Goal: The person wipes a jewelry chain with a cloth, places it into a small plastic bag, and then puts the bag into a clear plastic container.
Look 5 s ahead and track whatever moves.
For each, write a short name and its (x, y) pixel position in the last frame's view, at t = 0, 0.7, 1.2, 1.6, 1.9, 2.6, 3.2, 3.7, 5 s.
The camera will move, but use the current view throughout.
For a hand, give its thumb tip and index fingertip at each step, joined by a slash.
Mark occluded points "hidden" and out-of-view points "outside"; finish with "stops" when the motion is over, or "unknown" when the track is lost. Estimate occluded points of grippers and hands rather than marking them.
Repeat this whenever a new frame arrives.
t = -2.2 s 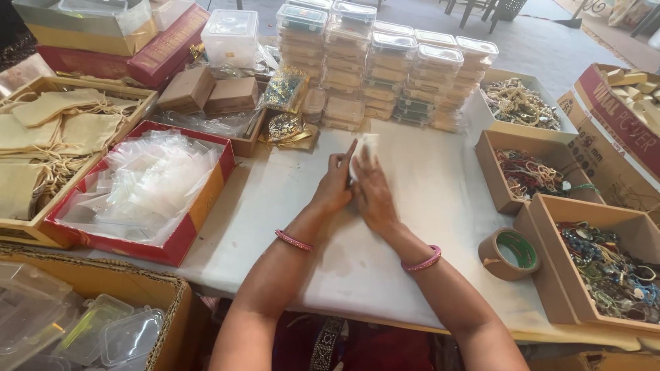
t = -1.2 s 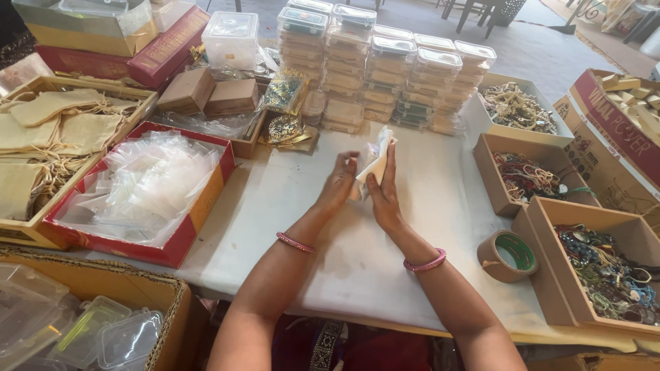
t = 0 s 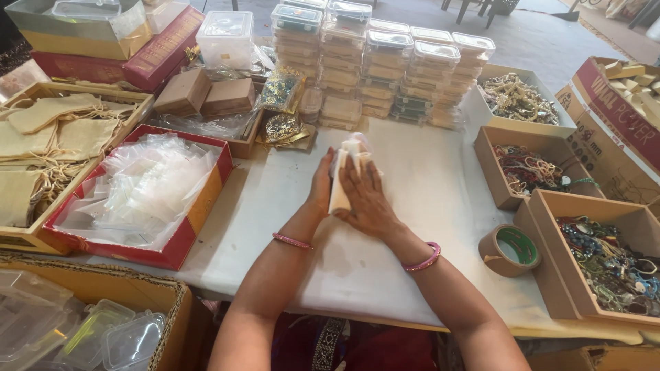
white wiping cloth: (351, 170) (359, 171) (384, 151) (380, 154) (367, 165) (367, 164) (366, 164) (394, 144) (374, 152)
small clear plastic container with tan contents: (336, 175) (351, 177) (362, 179) (357, 176) hidden hidden hidden (358, 174) (358, 178)
left hand: (331, 149)/(360, 148) (347, 159)/(367, 156) (349, 163)/(370, 165) (342, 157)/(364, 168) (337, 159)/(351, 181) (333, 152)/(354, 160) (338, 156)/(356, 161) (343, 154)/(360, 165) (350, 159)/(356, 167)
right hand: (332, 213)/(342, 166) (334, 210)/(340, 168) (373, 175)/(377, 153) (367, 179)/(374, 156) (342, 195)/(344, 170) (338, 199)/(340, 168) (342, 199)/(340, 172) (373, 174)/(391, 147) (373, 176)/(369, 158)

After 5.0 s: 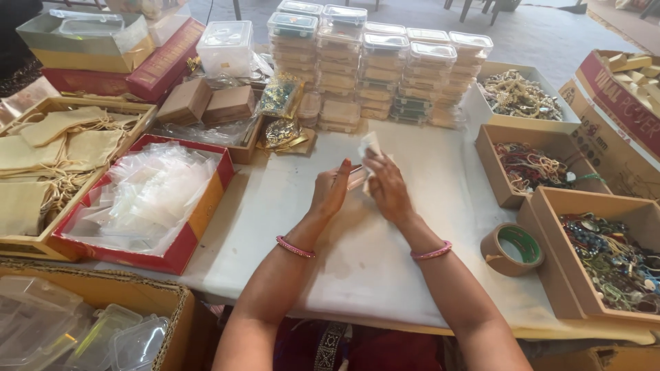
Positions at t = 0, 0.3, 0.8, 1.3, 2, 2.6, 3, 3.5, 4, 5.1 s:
white wiping cloth: (371, 153) (385, 155) (382, 155) (366, 168) (375, 153) (361, 163) (357, 158) (371, 159) (378, 175) (365, 176)
small clear plastic container with tan contents: (357, 178) (351, 177) (347, 174) (346, 170) (366, 203) hidden hidden hidden (373, 175) (344, 163)
left hand: (348, 160)/(355, 168) (331, 157)/(361, 161) (336, 155)/(354, 152) (324, 153)/(336, 157) (364, 171)/(382, 169) (355, 167)/(372, 162) (339, 158)/(362, 155) (363, 176)/(358, 143) (380, 183)/(369, 150) (325, 159)/(338, 141)
right hand: (371, 176)/(366, 158) (352, 183)/(368, 152) (351, 188)/(357, 152) (360, 179)/(373, 163) (374, 174)/(388, 142) (358, 184)/(358, 156) (353, 187)/(352, 157) (365, 183)/(369, 159) (393, 168)/(367, 160) (370, 173)/(364, 163)

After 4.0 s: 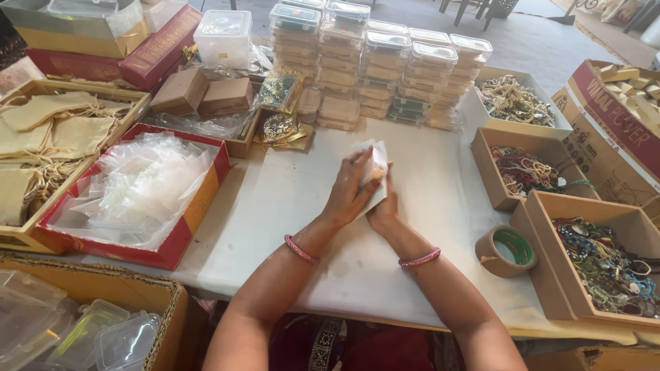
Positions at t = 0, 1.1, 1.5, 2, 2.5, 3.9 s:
white wiping cloth: (375, 173) (362, 174) (353, 173) (358, 162) (367, 160) (371, 159)
small clear plastic container with tan contents: (371, 173) (343, 160) (336, 160) (348, 174) stops
left hand: (378, 181)/(369, 148) (324, 155)/(337, 137) (321, 151)/(338, 139) (348, 162)/(344, 139) (346, 157)/(347, 139) (332, 154)/(349, 144)
right hand: (391, 167)/(366, 158) (368, 171)/(362, 161) (350, 186)/(351, 165) (362, 178)/(361, 163) (373, 173)/(367, 159) (378, 176)/(364, 158)

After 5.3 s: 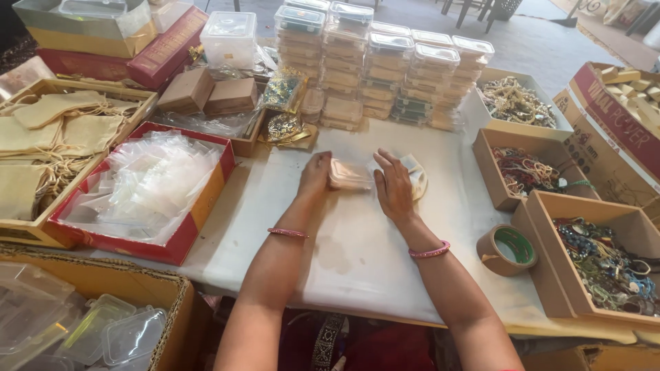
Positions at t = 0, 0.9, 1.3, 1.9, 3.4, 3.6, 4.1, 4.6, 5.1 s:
white wiping cloth: (415, 177) (415, 177) (415, 177) (415, 177) (415, 177) (415, 177) (415, 177) (415, 177) (373, 148)
small clear plastic container with tan contents: (349, 176) (338, 172) (354, 100) (341, 94) stops
thin cream-gold jewelry chain: hidden hidden hidden hidden (550, 143) (556, 139) (416, 141) (378, 192) (357, 177)
left hand: (329, 153)/(332, 153) (324, 153)/(325, 156) (339, 161)/(337, 160) (335, 160)/(332, 157) (339, 169)/(335, 164) (344, 171)/(341, 166) (350, 160)/(350, 160) (361, 187)/(375, 176) (351, 178)/(357, 164)
right hand: (377, 171)/(376, 154) (360, 189)/(363, 176) (372, 114)/(378, 108) (366, 114)/(370, 88) (559, 129)/(562, 128) (579, 93)/(576, 99) (441, 116)/(438, 110) (419, 151)/(425, 139) (378, 157)/(378, 144)

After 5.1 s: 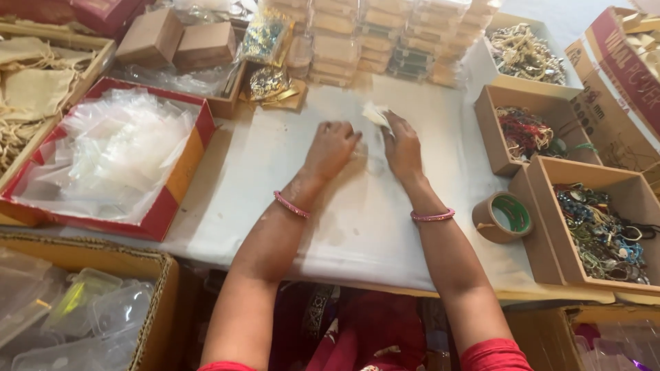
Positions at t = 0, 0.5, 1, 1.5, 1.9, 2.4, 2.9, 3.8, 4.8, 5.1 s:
white wiping cloth: (377, 116) (377, 153) (344, 136) (411, 128) (355, 130) (392, 128) (366, 126) (382, 130) (378, 127) (382, 120)
thin cream-gold jewelry chain: (360, 150) (342, 143) (376, 132) (365, 143) (391, 136) (358, 146) (345, 147) (345, 145) (345, 144) (357, 143)
left hand: (353, 151)/(360, 136) (314, 132)/(310, 129) (328, 143)/(321, 135) (325, 145)/(322, 141) (324, 142)/(320, 136) stops
right hand: (384, 128)/(384, 113) (391, 155)/(384, 148) (337, 159)/(332, 139) (412, 144)/(414, 136) (341, 156)/(344, 131) (401, 134)/(401, 135) (362, 140)/(367, 139) (367, 148)/(364, 142) (369, 142)/(373, 139) (394, 136)/(398, 120)

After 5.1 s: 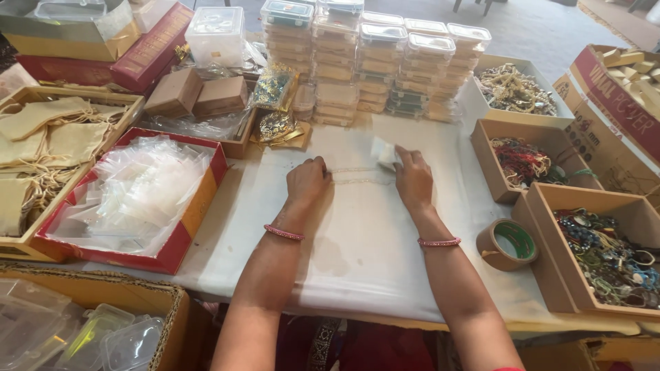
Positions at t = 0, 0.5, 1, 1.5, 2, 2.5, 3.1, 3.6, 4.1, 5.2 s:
white wiping cloth: (385, 154) (362, 162) (386, 159) (385, 158) (387, 158) (386, 158) (386, 157) (384, 156) (384, 155) (382, 147)
thin cream-gold jewelry chain: (361, 175) (338, 176) (352, 174) (351, 173) (352, 173) (351, 172) (350, 171) (349, 173) (350, 170) (357, 169)
right hand: (395, 168)/(399, 153) (360, 184)/(358, 170) (384, 173)/(386, 166) (383, 173)/(385, 164) (384, 174)/(385, 164) (382, 175)/(383, 167) (382, 174)/(383, 167) (383, 170)/(382, 165) (381, 172)/(381, 164) (382, 159)/(381, 154)

